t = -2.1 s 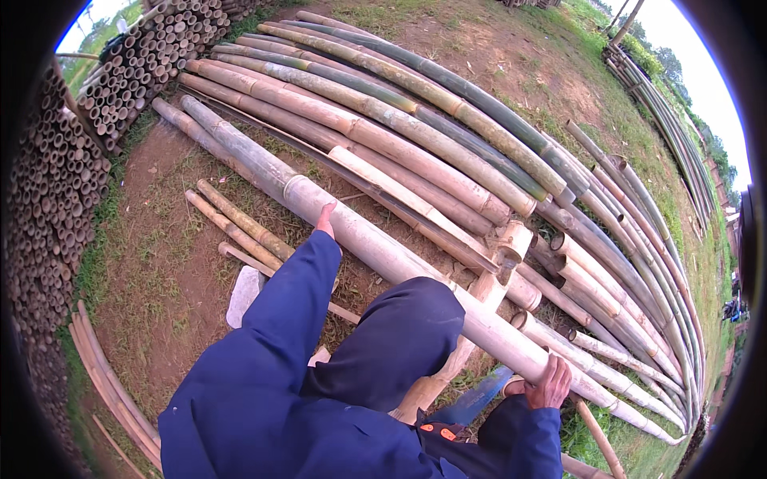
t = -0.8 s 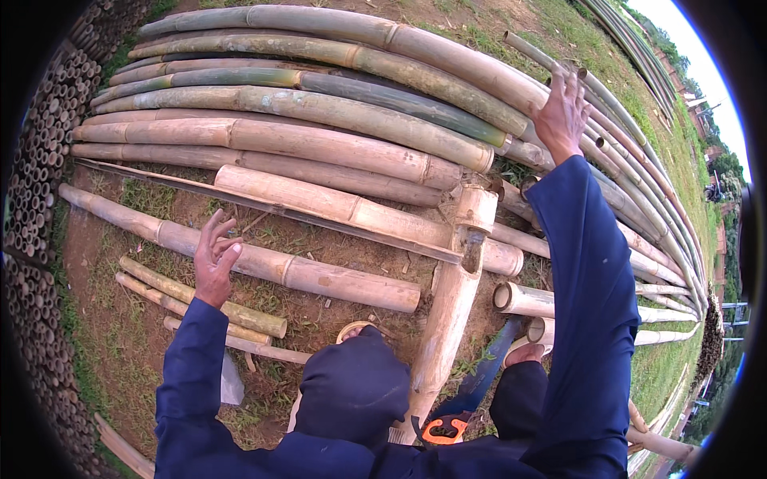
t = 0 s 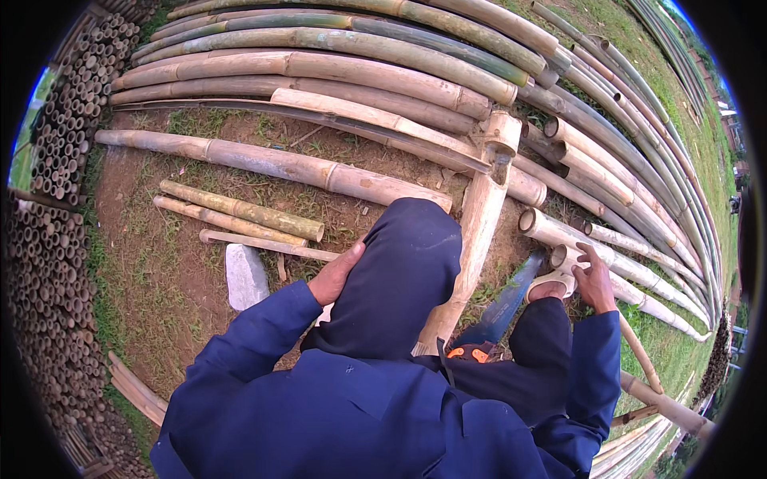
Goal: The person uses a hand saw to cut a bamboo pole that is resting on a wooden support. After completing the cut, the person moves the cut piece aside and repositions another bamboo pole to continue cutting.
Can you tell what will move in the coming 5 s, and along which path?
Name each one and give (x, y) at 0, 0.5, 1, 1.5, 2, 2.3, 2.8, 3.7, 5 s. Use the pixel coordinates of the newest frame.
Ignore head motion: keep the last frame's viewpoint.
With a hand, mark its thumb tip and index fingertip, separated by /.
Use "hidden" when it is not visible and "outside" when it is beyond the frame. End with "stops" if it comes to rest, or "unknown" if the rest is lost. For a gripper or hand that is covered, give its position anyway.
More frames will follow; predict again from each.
cut bamboo pole, pale pinkish with grey patches: (266, 160) (266, 160) (266, 160) (259, 164) (293, 177) (322, 195) (353, 127) (357, 2) outside
left hand: (359, 243)/(381, 246) (374, 282)/(353, 229) (400, 293)/(375, 221) (403, 296)/(378, 219) (264, 185)/(294, 194) (298, 178)/(308, 177) (305, 92)/(314, 99) (329, 270)/(335, 259) (330, 256)/(319, 253)
right hand: (575, 271)/(580, 245) (525, 299)/(530, 278) (429, 210)/(433, 182) (440, 201)/(438, 182) (565, 280)/(574, 241) (563, 307)/(577, 273) (560, 305)/(581, 266) (510, 71)/(514, 44) (510, 278)/(514, 256)

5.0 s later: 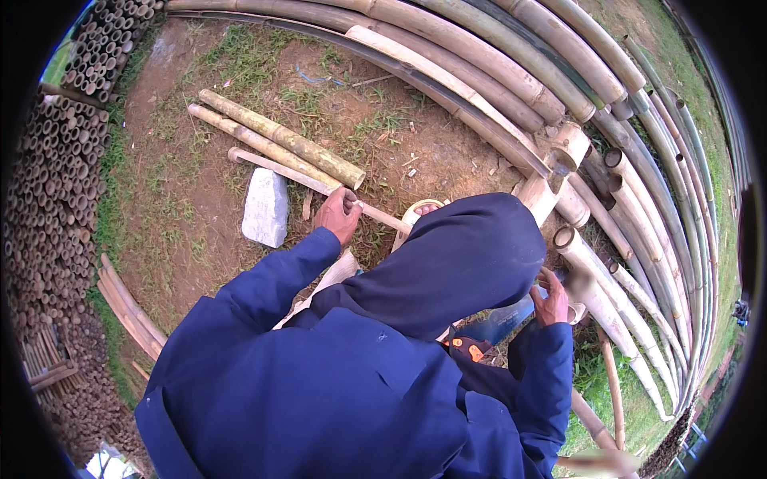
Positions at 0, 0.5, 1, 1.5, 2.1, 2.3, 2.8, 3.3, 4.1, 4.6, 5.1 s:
hand saw with orange handle: (491, 327) (491, 327) (491, 327) (491, 327) (491, 327) (491, 327) (491, 327) (491, 327) (487, 305) (488, 312) (511, 325)
thin flat bamboo stick: (318, 186) (341, 194) (328, 220) stops
left hand: (362, 206)/(351, 200) (347, 188)/(334, 170) unknown
right hand: (529, 287)/(540, 267) (574, 374)/(591, 365) (556, 391)/(560, 380) (560, 388)/(562, 379) (559, 388)/(560, 379) (562, 397)/(558, 379) (555, 401)/(553, 385) (512, 317)/(515, 318) (467, 318)/(470, 317) (465, 336)/(468, 331) (476, 351)/(480, 345)

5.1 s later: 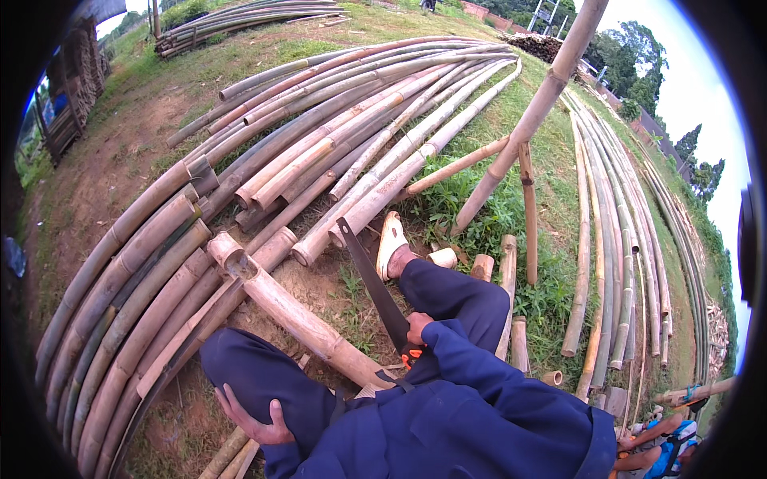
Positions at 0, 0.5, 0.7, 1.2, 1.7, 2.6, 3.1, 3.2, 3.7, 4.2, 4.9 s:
hand saw with orange handle: (383, 302) (344, 234) (356, 240) (357, 238) (355, 209) (365, 163) (375, 163) (378, 165) (371, 169) (380, 168) (395, 163)
left hand: (274, 402)/(225, 385) (320, 372)/(301, 345) (316, 361)/(309, 345) (315, 349)/(330, 332) (322, 311)/(328, 291) (321, 316)/(318, 303) (224, 276)/(213, 265) (219, 292)/(212, 283) (218, 305)/(215, 305) stops
right hand: (409, 333)/(407, 329) (363, 256)/(372, 256) (367, 248)/(369, 250) (369, 243)/(374, 247) (418, 242)/(367, 233) (367, 203)/(371, 199) (370, 195)/(378, 189) (375, 197)/(382, 191) (369, 197)/(377, 192) (375, 194)/(381, 190) (388, 189)/(395, 187)

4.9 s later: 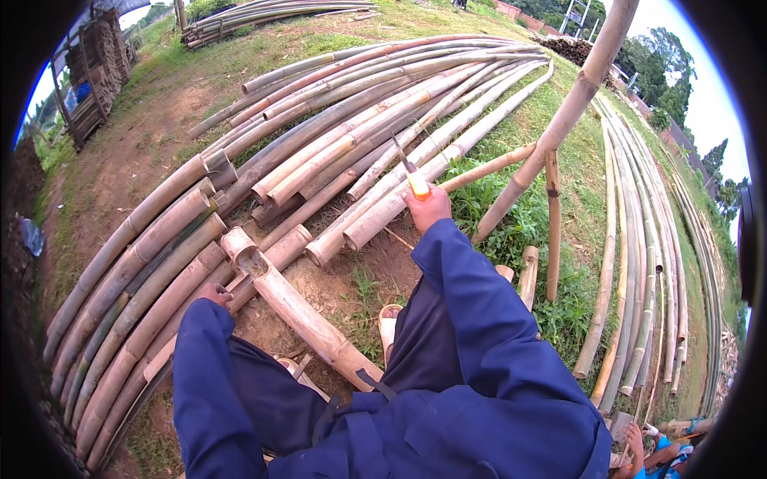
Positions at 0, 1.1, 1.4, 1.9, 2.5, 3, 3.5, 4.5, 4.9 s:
hand saw with orange handle: (410, 168) (413, 170) (418, 170) (473, 273) (455, 304) (428, 274) (405, 252) stops
long pale mottled bamboo pole: hidden hidden hidden hidden hidden hidden (308, 115) (310, 98) (298, 109)
left hand: (229, 297)/(225, 296) (230, 296)/(227, 296) (234, 295)/(230, 294) (237, 295)/(234, 293) (229, 285)/(232, 277) (231, 259)/(225, 252) (248, 229)/(242, 221) (248, 239)/(245, 236) (252, 239)/(248, 237)
right hand: (403, 193)/(411, 192) (407, 191)/(416, 190) (416, 195)/(423, 191) (477, 325)/(485, 324) (471, 356)/(472, 355) (472, 362)/(471, 353) (365, 189)/(364, 183) (245, 144)/(257, 139) (246, 143)/(257, 150)

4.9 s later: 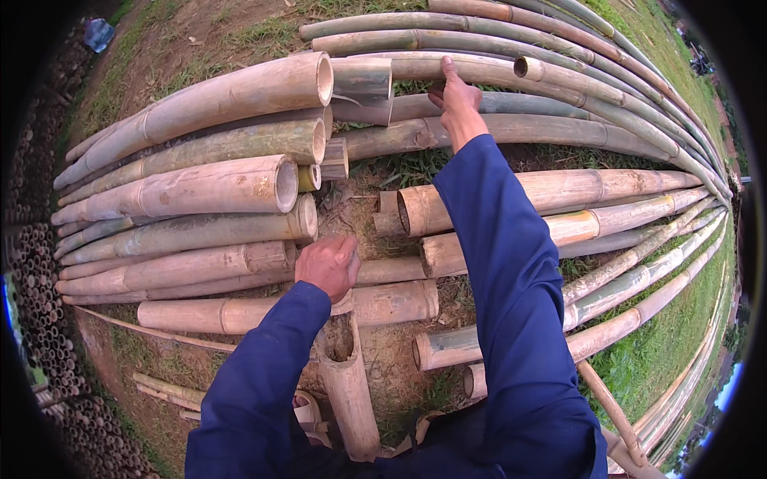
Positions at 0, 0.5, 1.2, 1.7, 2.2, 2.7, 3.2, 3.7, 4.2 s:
long pale mottled bamboo pole: (575, 96) (555, 92) (582, 97) (576, 95) (579, 90) (592, 119) (702, 327) (629, 429) outside
left hand: (354, 258)/(349, 253) (354, 261)/(354, 251) (357, 263)/(352, 257) (352, 265)/(351, 259) (353, 271)/(350, 266) (351, 272)/(348, 269) (343, 249)/(343, 244) (352, 250)/(354, 239) (468, 474)/(439, 428)
right hand: (444, 57)/(452, 75) (451, 55)/(452, 69) (450, 46)/(451, 64) (450, 47)/(456, 62) (451, 35)/(460, 55) (506, 59)/(493, 53) (604, 268)/(556, 223) (553, 406)/(520, 380) (545, 446)/(525, 425)

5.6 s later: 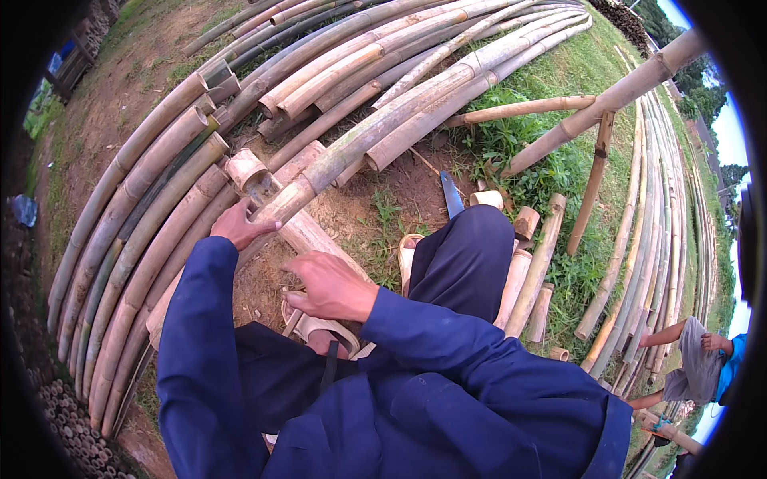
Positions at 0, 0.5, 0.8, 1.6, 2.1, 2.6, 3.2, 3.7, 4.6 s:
long pale mottled bamboo pole: (366, 134) (367, 128) (357, 138) (352, 141) (352, 138) (325, 165) (375, 124) (419, 102) (464, 74)
left hand: (278, 229)/(253, 207) (286, 218)/(258, 208) (302, 187)/(277, 156) (343, 174)/(344, 133) (347, 177)/(352, 137) (284, 192)/(267, 185) (272, 238)/(270, 219) (241, 273)/(232, 246) (372, 154)/(354, 141)
right hand: (289, 297)/(287, 269) (456, 283)/(467, 247) (474, 286)/(487, 253) (500, 293)/(514, 265) (496, 292)/(510, 263) (506, 292)/(520, 262) (471, 284)/(479, 254) (462, 280)/(471, 250) (466, 292)/(472, 262)

